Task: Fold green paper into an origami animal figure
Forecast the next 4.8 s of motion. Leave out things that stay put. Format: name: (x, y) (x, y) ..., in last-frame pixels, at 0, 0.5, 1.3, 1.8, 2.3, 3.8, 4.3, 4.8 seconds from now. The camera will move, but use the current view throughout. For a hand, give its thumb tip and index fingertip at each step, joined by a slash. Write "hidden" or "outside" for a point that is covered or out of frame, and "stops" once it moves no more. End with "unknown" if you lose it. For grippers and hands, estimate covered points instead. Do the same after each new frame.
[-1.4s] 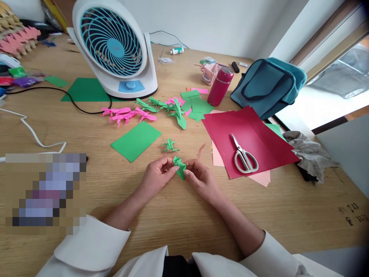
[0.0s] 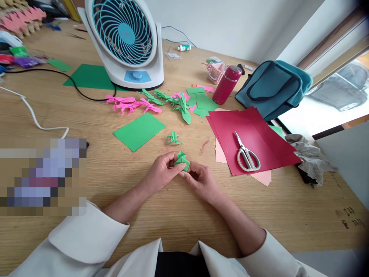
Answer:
partly folded green origami paper: (182, 161) (184, 163) (186, 166) (183, 166) (187, 169) (183, 165) (181, 166) (185, 170)
left hand: (186, 165)/(178, 167) (189, 165)/(183, 168) (190, 168)/(184, 161) (180, 166)/(183, 168) (183, 171)/(187, 170) (182, 163)/(185, 165) stops
right hand: (180, 173)/(191, 180) (190, 163)/(189, 168) (191, 163)/(190, 156) (188, 166)/(190, 165) (190, 167)/(190, 167) (186, 167)/(189, 164) (185, 169)/(188, 168) (184, 169)/(188, 171)

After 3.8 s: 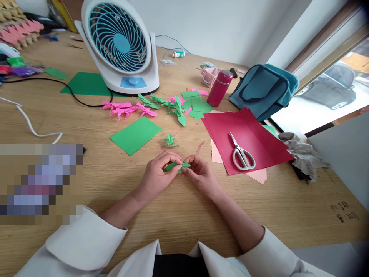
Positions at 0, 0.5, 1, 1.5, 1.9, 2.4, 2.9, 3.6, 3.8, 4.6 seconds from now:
partly folded green origami paper: (179, 166) (177, 167) (181, 171) (183, 169) (186, 164) (186, 165) (185, 166) (185, 167) stops

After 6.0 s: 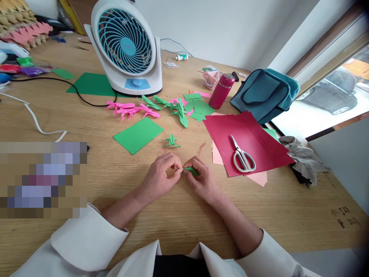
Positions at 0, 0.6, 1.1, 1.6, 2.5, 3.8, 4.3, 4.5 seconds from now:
left hand: (178, 168)/(180, 172) (181, 167)/(184, 171) (183, 169)/(187, 169) (183, 170)/(184, 172) (180, 171)/(180, 174) stops

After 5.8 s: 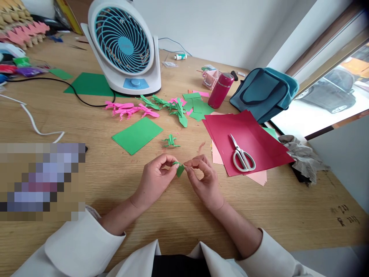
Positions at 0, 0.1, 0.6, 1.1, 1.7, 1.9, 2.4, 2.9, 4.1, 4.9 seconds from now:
left hand: (179, 165)/(178, 167) (178, 165)/(177, 166) (177, 166)/(177, 167) (178, 166)/(178, 167) (179, 165)/(181, 154) (178, 163)/(181, 159) (178, 165)/(180, 158) (178, 168)/(181, 158) (179, 165)/(176, 155) (182, 166)/(178, 170)
right hand: (188, 168)/(185, 167) (188, 169)/(182, 166) (185, 172)/(177, 164) (186, 171)/(178, 165) (187, 168)/(181, 164) (184, 168)/(182, 161) (186, 169)/(180, 166) (185, 170)/(180, 168) (183, 168)/(182, 167) (179, 172)/(182, 175)

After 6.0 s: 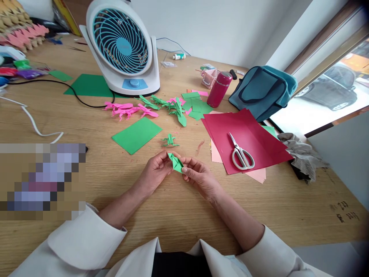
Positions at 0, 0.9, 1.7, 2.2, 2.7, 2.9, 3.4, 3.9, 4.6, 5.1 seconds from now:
partly folded green origami paper: (176, 163) (182, 166) (180, 166) (181, 170) (178, 166) (177, 166) (177, 169) (180, 168) (180, 166) (175, 167)
left hand: (180, 161)/(179, 159) (178, 167)/(181, 165) (176, 168)/(180, 155) (178, 164)/(181, 162) (175, 161)/(175, 162) (176, 163)/(176, 164) (177, 164)/(177, 168) (181, 166)/(180, 163) (181, 165)/(178, 166) (180, 163)/(173, 162)
right hand: (182, 168)/(180, 163) (182, 167)/(187, 163) (185, 162)/(185, 163) (187, 162)/(184, 163) (178, 170)/(180, 168) (177, 172)/(180, 172) (178, 171)/(182, 175) (181, 169)/(185, 173) (181, 169)/(186, 172) (192, 163)/(191, 156)

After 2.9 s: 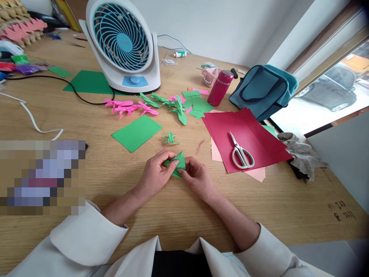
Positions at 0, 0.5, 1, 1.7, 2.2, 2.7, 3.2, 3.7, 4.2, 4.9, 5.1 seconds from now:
left hand: (177, 161)/(177, 162) (178, 162)/(177, 166) (181, 164)/(181, 161) (182, 163)/(178, 165) (180, 161)/(173, 160) (181, 163)/(176, 161) (183, 164)/(180, 164) (182, 163)/(179, 162) (183, 164)/(181, 163) (185, 176)/(182, 157) (181, 170)/(183, 159)
right hand: (178, 170)/(180, 170) (178, 170)/(182, 173) (181, 167)/(185, 171) (182, 167)/(187, 171) (193, 162)/(191, 154) (189, 167)/(179, 167) (191, 166)/(184, 169) (194, 164)/(190, 168) (188, 168)/(183, 171) (191, 166)/(189, 169) (192, 166)/(189, 170)

